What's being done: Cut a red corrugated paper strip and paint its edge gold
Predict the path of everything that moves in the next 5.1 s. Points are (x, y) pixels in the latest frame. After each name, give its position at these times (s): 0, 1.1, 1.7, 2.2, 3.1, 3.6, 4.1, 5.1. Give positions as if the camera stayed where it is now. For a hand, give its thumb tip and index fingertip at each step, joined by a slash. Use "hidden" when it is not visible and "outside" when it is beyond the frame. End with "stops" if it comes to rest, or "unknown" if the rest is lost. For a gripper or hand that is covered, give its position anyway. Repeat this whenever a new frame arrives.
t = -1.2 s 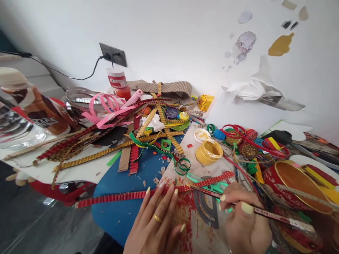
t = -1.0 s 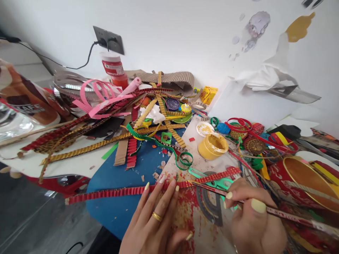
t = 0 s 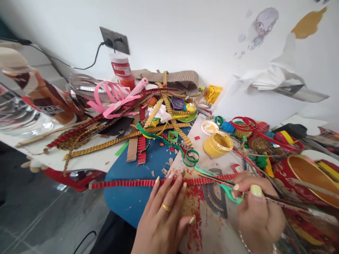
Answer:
red-handled paintbrush: (262, 197) (250, 190) (248, 190) (248, 190) (250, 191) (250, 193) (252, 193) (253, 194)
left hand: (190, 211)/(185, 185) (181, 206)/(186, 185) (178, 206)/(185, 186) (177, 206)/(186, 186) (176, 206)/(187, 186) (178, 207)/(187, 188) stops
right hand: (251, 185)/(237, 193) (243, 180)/(229, 192) (244, 182)/(230, 194) (242, 180)/(229, 191) (246, 183)/(232, 194) (241, 184)/(229, 195) (244, 184)/(230, 194) (244, 185)/(231, 197)

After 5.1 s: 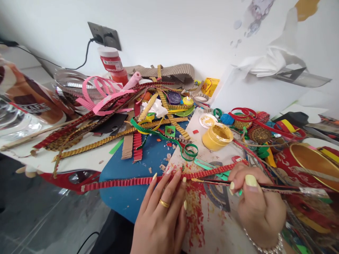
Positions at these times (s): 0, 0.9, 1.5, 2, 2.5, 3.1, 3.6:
red-handled paintbrush: (257, 187) (253, 183) (250, 183) (252, 185) (253, 185) (257, 188) (255, 187)
right hand: (247, 177)/(234, 191) (245, 176)/(230, 187) (241, 175)/(228, 185) (244, 177)/(230, 189) (243, 176)/(229, 188) (245, 177)/(231, 190) (243, 178)/(231, 192)

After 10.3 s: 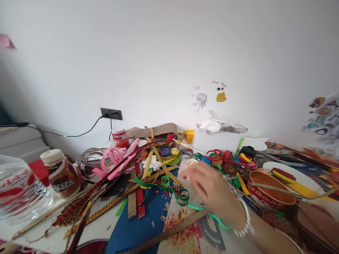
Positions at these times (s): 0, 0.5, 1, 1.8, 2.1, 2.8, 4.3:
red corrugated paper strip: (167, 234) (167, 234) (177, 227) (181, 216) (177, 219) (176, 222) (185, 228)
red-handled paintbrush: hidden hidden (235, 181) (232, 187) (230, 192) (226, 205) (228, 201)

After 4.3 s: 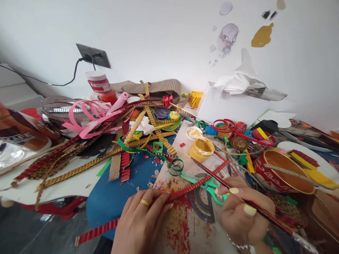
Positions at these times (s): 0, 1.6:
red-handled paintbrush: (241, 198) (238, 192)
right hand: (244, 203)/(236, 189) (235, 195)/(226, 184)

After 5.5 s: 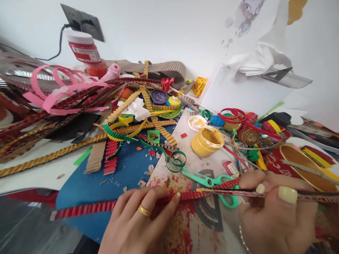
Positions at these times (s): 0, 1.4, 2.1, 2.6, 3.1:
red-handled paintbrush: (270, 195) (261, 196) (259, 201) (257, 197) (256, 194)
left hand: (169, 225)/(179, 199) (167, 215)/(179, 199) stops
right hand: (280, 188)/(258, 190) (258, 189)/(240, 192) (265, 195)/(244, 205) unknown

